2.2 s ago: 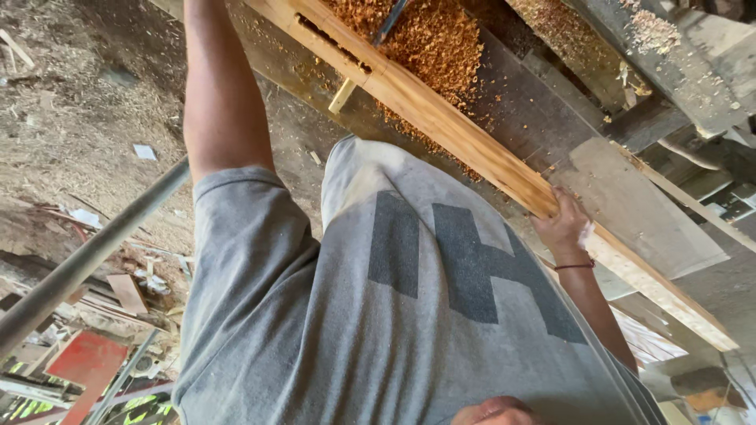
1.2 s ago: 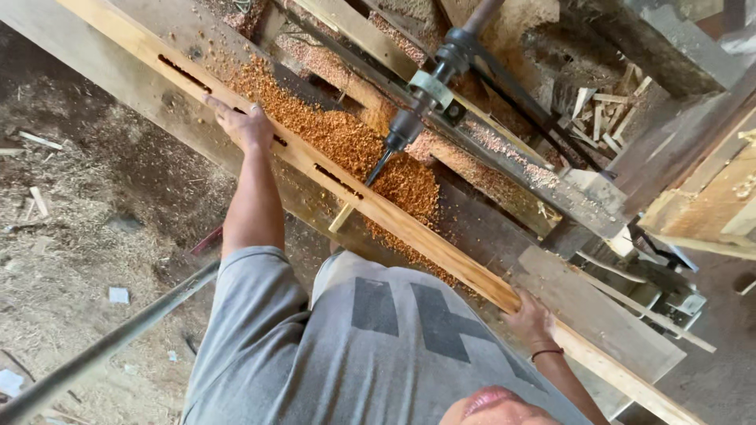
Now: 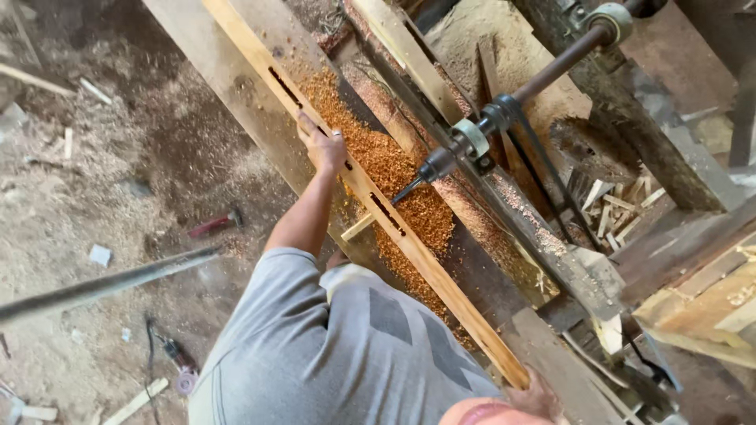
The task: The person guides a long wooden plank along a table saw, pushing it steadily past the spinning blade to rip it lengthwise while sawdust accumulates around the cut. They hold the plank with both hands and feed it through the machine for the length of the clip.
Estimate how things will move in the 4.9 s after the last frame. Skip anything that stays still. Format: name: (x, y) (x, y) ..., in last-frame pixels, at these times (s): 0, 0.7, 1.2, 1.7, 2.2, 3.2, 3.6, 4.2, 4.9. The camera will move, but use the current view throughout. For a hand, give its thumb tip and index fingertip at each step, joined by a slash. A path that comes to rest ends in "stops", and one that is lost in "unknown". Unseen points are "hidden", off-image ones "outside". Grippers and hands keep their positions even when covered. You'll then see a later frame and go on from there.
long wooden plank with slots: (413, 248) (410, 239) (405, 232) (399, 226) (407, 237) (419, 249) (400, 226) stops
left hand: (335, 130)/(291, 107) (329, 114)/(283, 89) (326, 110)/(280, 84) (320, 101)/(273, 74) (330, 115)/(286, 89) (340, 127)/(298, 100) (321, 106)/(278, 78) stops
right hand: (499, 375)/(521, 351) (492, 368)/(515, 341) (488, 364)/(510, 336) (484, 358)/(507, 329) (488, 366)/(512, 342) (491, 370)/(517, 345) (480, 349)/(500, 325) stops

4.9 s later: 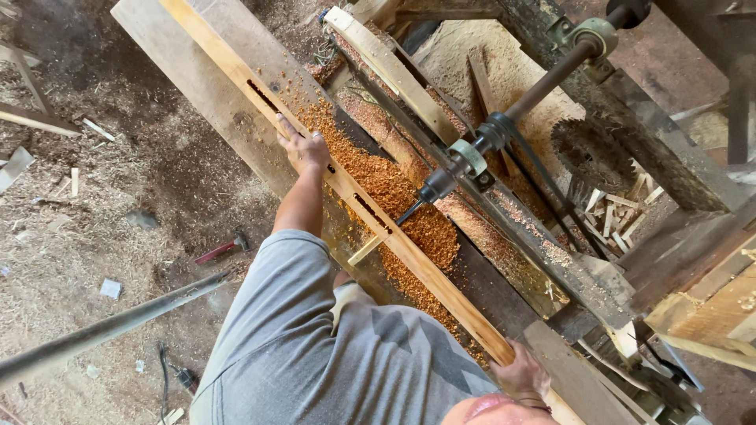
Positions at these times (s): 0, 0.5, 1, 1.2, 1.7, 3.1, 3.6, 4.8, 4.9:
long wooden plank with slots: (403, 247) (401, 247) (401, 247) (401, 247) (400, 247) (420, 268) (420, 268) (401, 251) (409, 260)
left hand: (315, 132)/(273, 112) (314, 133)/(272, 113) (313, 133)/(271, 113) (314, 132)/(270, 112) (313, 133)/(270, 112) (335, 156)/(295, 134) (334, 153)/(293, 130) (316, 138)/(274, 117) (324, 147)/(283, 125)
right hand: (488, 357)/(509, 336) (486, 357)/(509, 331) (488, 359)/(507, 335) (489, 359)/(507, 335) (488, 361)/(507, 338) (502, 380)/(525, 357) (498, 375)/(520, 349) (485, 363)/(506, 336) (495, 372)/(517, 346)

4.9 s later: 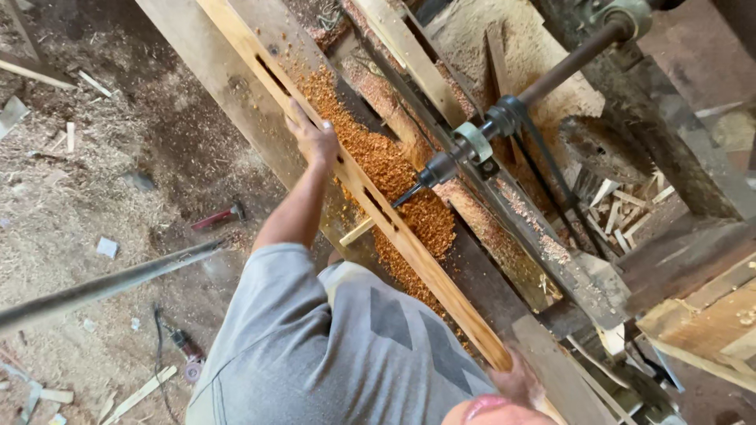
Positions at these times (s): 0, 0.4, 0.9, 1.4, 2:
long wooden plank with slots: (406, 243) (418, 253) (415, 250) (396, 227) (410, 240)
left hand: (325, 119)/(282, 92) (336, 130)/(296, 103) (335, 125)/(293, 95) (311, 101)/(267, 67) (326, 118)/(284, 87)
right hand: (484, 360)/(508, 336) (494, 370)/(519, 347) (486, 363)/(512, 340) (474, 342)/(497, 320) (489, 353)/(509, 335)

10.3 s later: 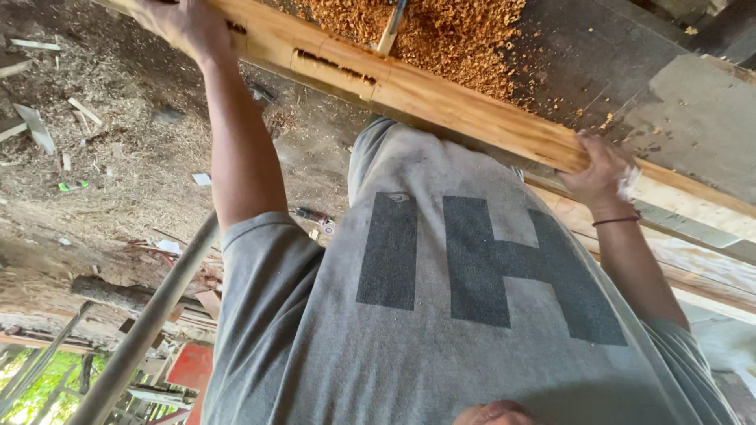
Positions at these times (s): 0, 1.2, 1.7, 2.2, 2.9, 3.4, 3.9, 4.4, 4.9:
long wooden plank with slots: (408, 92) (296, 52) (189, 17) (209, 25) (178, 3) outside (227, 3) (245, 15) (248, 14)
right hand: (557, 162)/(577, 138) (574, 192)/(580, 183) (470, 169)/(486, 152) (528, 210)/(575, 191) (496, 190)/(527, 173) (496, 154)/(530, 144) (518, 154)/(537, 150) (532, 159)/(555, 155) (532, 155)/(557, 152)

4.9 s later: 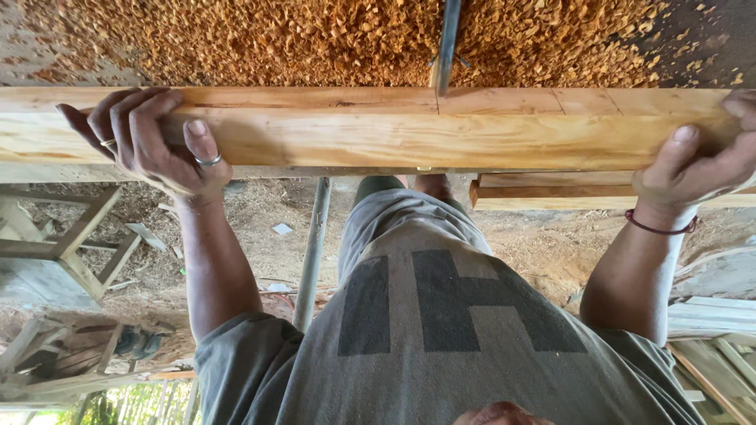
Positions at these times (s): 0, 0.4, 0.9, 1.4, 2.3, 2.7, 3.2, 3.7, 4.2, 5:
long wooden plank with slots: (260, 125) (260, 126) (260, 126) (257, 122) (256, 119) (252, 126) (250, 121) (250, 116) (242, 100) (240, 118)
left hand: (188, 123)/(178, 107) (189, 122)/(180, 104) (188, 119)/(179, 103) (188, 119)/(180, 98) (190, 108)/(178, 93) (186, 119)/(175, 109) (185, 117)/(171, 101) (185, 111)/(169, 95) (175, 99)/(162, 82) (178, 111)/(161, 100)
right hand: (687, 124)/(729, 104) (689, 120)/(728, 100) (689, 117)/(732, 95) (694, 109)/(738, 86) (674, 113)/(708, 96) (661, 131)/(697, 116) (669, 123)/(707, 105) (673, 117)/(710, 100) (701, 90)/(740, 68) (657, 126)/(690, 109)

